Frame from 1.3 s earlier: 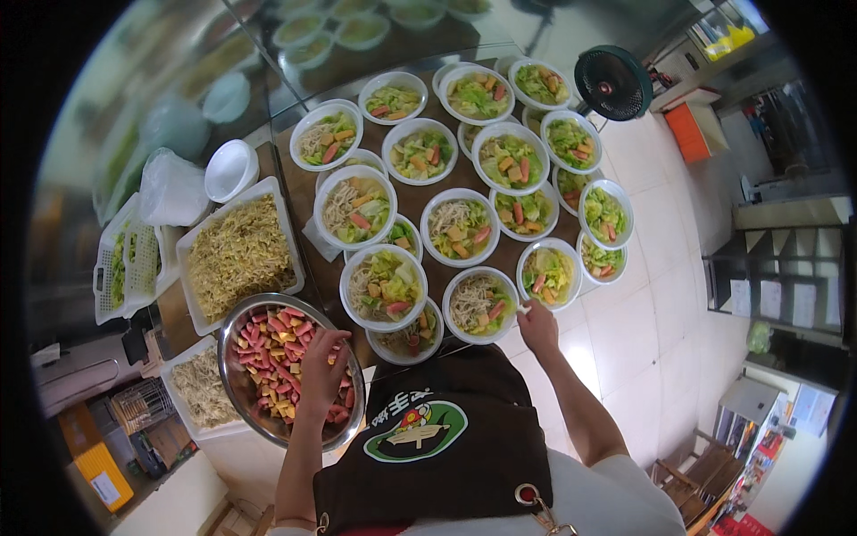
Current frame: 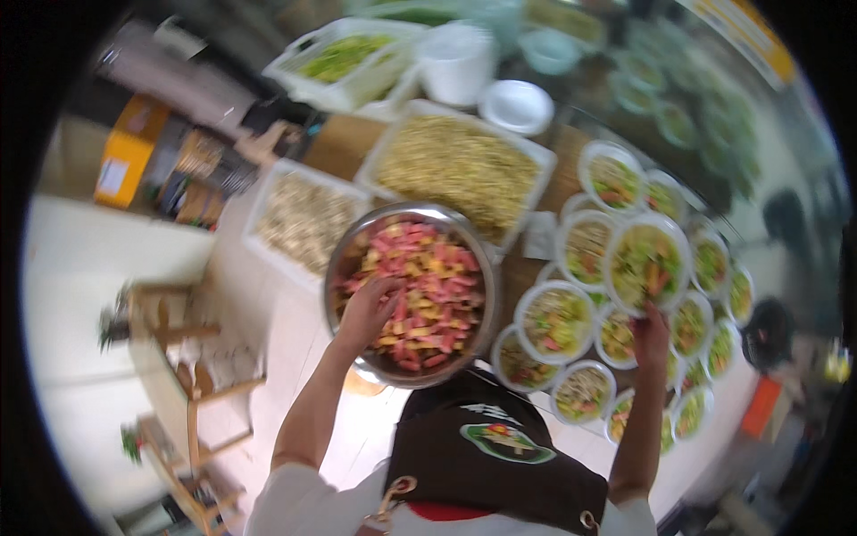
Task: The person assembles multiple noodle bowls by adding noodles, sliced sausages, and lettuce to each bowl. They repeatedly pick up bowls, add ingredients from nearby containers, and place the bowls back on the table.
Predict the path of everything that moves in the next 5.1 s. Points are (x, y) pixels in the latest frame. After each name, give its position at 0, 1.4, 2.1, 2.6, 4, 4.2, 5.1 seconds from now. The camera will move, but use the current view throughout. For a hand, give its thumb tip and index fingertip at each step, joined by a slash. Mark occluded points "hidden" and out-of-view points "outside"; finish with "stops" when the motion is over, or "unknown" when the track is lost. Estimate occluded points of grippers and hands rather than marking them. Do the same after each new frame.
white bowl of lettuce and sausage: (647, 264) (410, 267) (400, 260) (405, 271) (650, 265) (643, 262) (658, 266)
white bowl of lettuce and sausage: (662, 198) (662, 198) (662, 198) (662, 198) (662, 198) (662, 198) (702, 207)
handful of pale noodles: hidden (226, 199) (348, 243) (382, 273) (644, 255) (637, 252) hidden
left hand: (396, 298)/(397, 286) (220, 199)/(223, 180) (321, 241)/(325, 223) (260, 209)/(258, 189) (448, 328)/(460, 321) (429, 330)/(440, 324) (386, 321)/(393, 308)
right hand: (648, 306)/(644, 301) (439, 292)/(434, 282) (431, 288)/(429, 273) (433, 297)/(429, 284) (644, 288)/(639, 284) (640, 279)/(634, 277) (709, 240)/(708, 241)

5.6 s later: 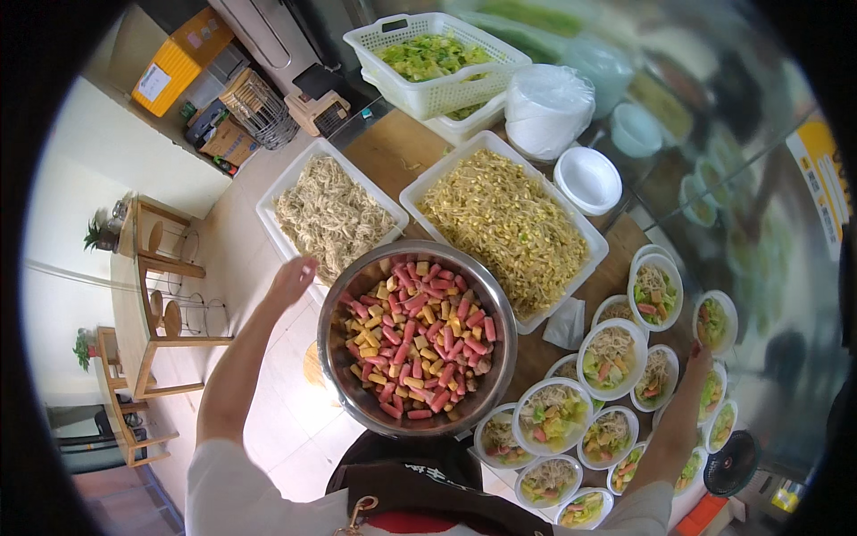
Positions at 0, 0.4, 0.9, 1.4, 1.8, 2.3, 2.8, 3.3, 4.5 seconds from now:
white bowl of lettuce and sausage: (714, 322) (749, 331) (520, 300) (389, 304) (493, 341) (704, 340) (685, 317) (690, 325) (690, 325)
white bowl of lettuce and sausage: (669, 443) (669, 443) (669, 443) (669, 443) (669, 443) (669, 443) (669, 443) (669, 443) (536, 416)
handful of pale noodles: hidden hidden (276, 178) (375, 298) (505, 336) (709, 344) (689, 319) (699, 333) (699, 333)
left hand: (318, 271)/(320, 262) (340, 219)/(342, 202) (285, 195)/(291, 176) (371, 296)/(393, 271) (456, 335)/(480, 319) (426, 327)/(430, 324) (368, 354)/(371, 348) (429, 369)/(433, 366) (560, 451)/(579, 438)
right hand: (710, 343)/(707, 344) (732, 362)/(730, 356) (564, 334)/(560, 333) (434, 325)/(432, 324) (513, 370)/(508, 367) (683, 362)/(677, 363) (677, 335)/(672, 338) (650, 433)/(644, 431) (529, 466)/(560, 430)

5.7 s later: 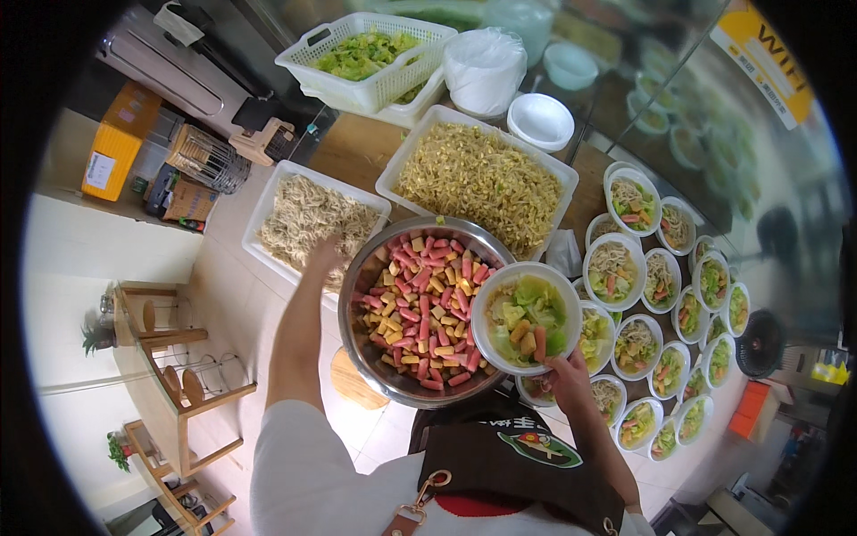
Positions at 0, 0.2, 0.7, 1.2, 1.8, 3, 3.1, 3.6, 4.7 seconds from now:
white bowl of lettuce and sausage: (526, 318) (521, 310) (487, 305) (502, 311) (593, 332) (678, 243) stops
white bowl of lettuce and sausage: (712, 281) (712, 281) (712, 281) (712, 281) (712, 281) (712, 281) (712, 281) (706, 306) (572, 313)
handful of pale noodles: hidden hidden (278, 213) (497, 302) (578, 312) (667, 231) (667, 231) hidden hidden
left hand: (344, 252)/(335, 234) (334, 261)/(329, 249) (270, 220)/(274, 206) (481, 298)/(506, 280) (575, 333)/(588, 327) (508, 357)/(520, 347) (506, 357)/(517, 347) (332, 282)/(334, 277) (542, 302)/(554, 277)
right hand: (550, 359)/(551, 333) (547, 351)/(548, 324) (515, 339)/(513, 315) (522, 346)/(523, 307) (584, 369)/(585, 339) (680, 272)/(673, 273) (685, 275)/(678, 277) (699, 331)/(696, 327) (560, 345)/(568, 310)

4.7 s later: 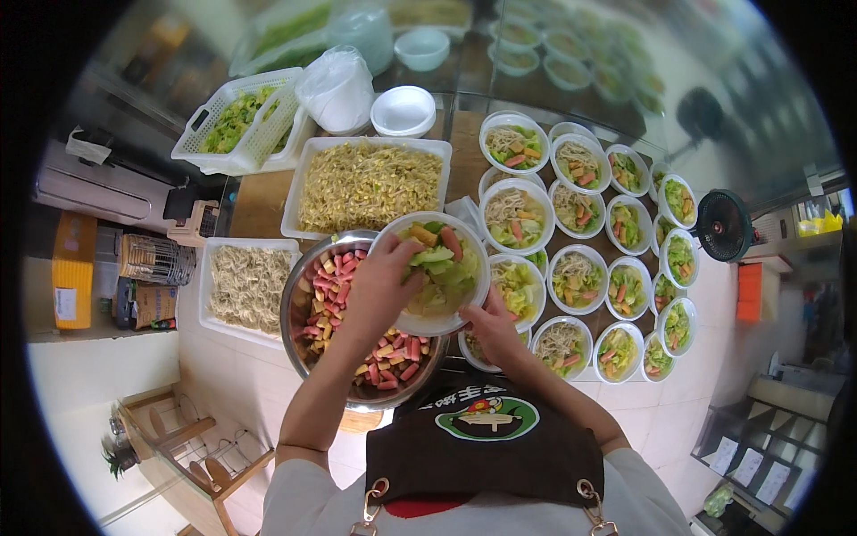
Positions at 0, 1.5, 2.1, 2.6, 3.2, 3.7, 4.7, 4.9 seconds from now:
white bowl of lettuce and sausage: (431, 273) (380, 266) (371, 289) (367, 288) (341, 301) (477, 281) (587, 233) (587, 233)
handful of pale noodles: hidden hidden hidden (214, 301) (324, 315) (477, 304) (588, 240) (588, 240)
piece of lettuce: (426, 263) (244, 168) hidden hidden hidden hidden hidden hidden
left hand: (419, 274)/(419, 248) (234, 182)/(237, 176) (270, 308)/(263, 305) (222, 307)/(219, 298) (320, 324)/(331, 294) (462, 294)/(469, 284) (456, 308)/(463, 301) (463, 313)/(469, 307)
right hand: (461, 307)/(461, 272) (424, 296)/(423, 273) (417, 312)/(413, 289) (413, 308)/(408, 286) (386, 319)/(380, 289) (498, 317)/(497, 290) (616, 333)/(612, 333) (608, 381)/(600, 386)

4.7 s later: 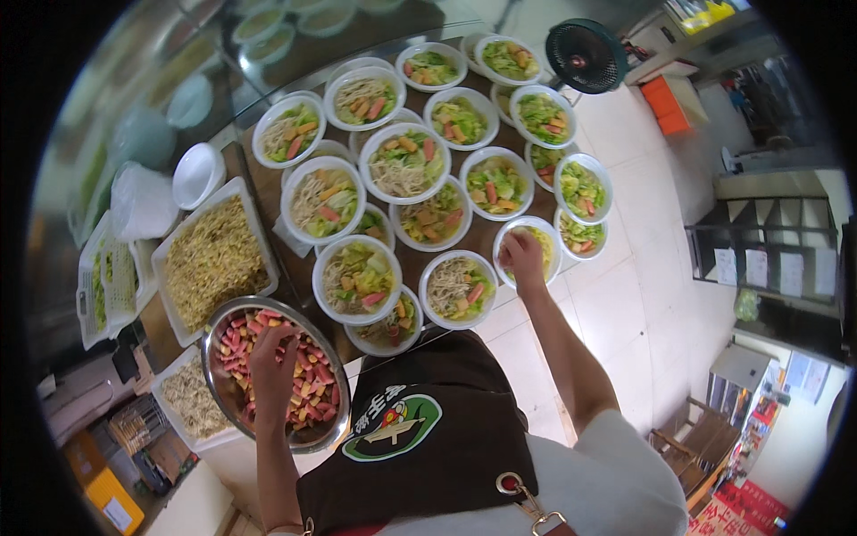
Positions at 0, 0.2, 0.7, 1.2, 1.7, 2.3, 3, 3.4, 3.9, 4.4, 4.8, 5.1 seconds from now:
white bowl of lettuce and sausage: (528, 252) (528, 252) (525, 274) (311, 311) (278, 340) (286, 327) (250, 369) (227, 390) (252, 366) (401, 270) (439, 252) (439, 251)
handful of pale noodles: hidden hidden hidden hidden hidden hidden (150, 432) (225, 386) (267, 337) (405, 252) (436, 240) (432, 242)
left hand: (294, 342)/(294, 332) (307, 339)/(307, 330) (282, 359)/(281, 351) (292, 318)/(290, 301) (120, 321)/(120, 311) (211, 380)/(197, 381) (141, 450)/(135, 441) (203, 417)/(193, 402) (246, 380)/(244, 366) (278, 359)/(276, 351) (294, 355)/(294, 346) (300, 357)/(300, 347)
right hand: (505, 239)/(504, 239) (537, 283)/(535, 290) (540, 303)/(540, 287) (360, 325)/(351, 291) (318, 345)/(303, 316) (323, 333)/(314, 306) (285, 358)/(272, 339) (260, 379)/(247, 359) (300, 359)/(290, 338) (441, 290)/(435, 270) (467, 272)/(460, 261) (469, 266)/(468, 258)

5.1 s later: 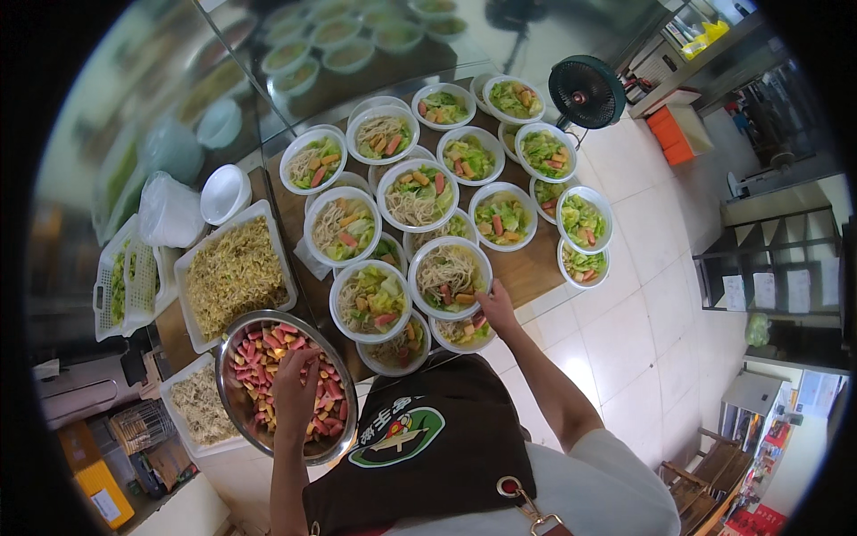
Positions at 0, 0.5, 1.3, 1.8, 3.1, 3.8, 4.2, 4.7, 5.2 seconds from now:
white bowl of lettuce and sausage: (584, 218) (584, 218) (488, 263) (283, 341) (255, 352) (261, 359) (279, 354) (282, 349) (277, 346)
left hand: (315, 365)/(316, 355) (310, 363)/(309, 355) (222, 400)/(221, 396) (234, 401)/(220, 398) (99, 315)/(96, 307) (259, 335)/(253, 328) (293, 349)/(283, 331) (269, 336)/(262, 320) (290, 328)/(275, 309)
right hand: (478, 294)/(477, 286) (556, 264)/(548, 267) (515, 299)/(505, 272) (325, 354)/(310, 325) (298, 361)/(281, 333) (306, 370)/(286, 344) (323, 363)/(305, 332) (327, 362)/(310, 333) (320, 357)/(306, 323)

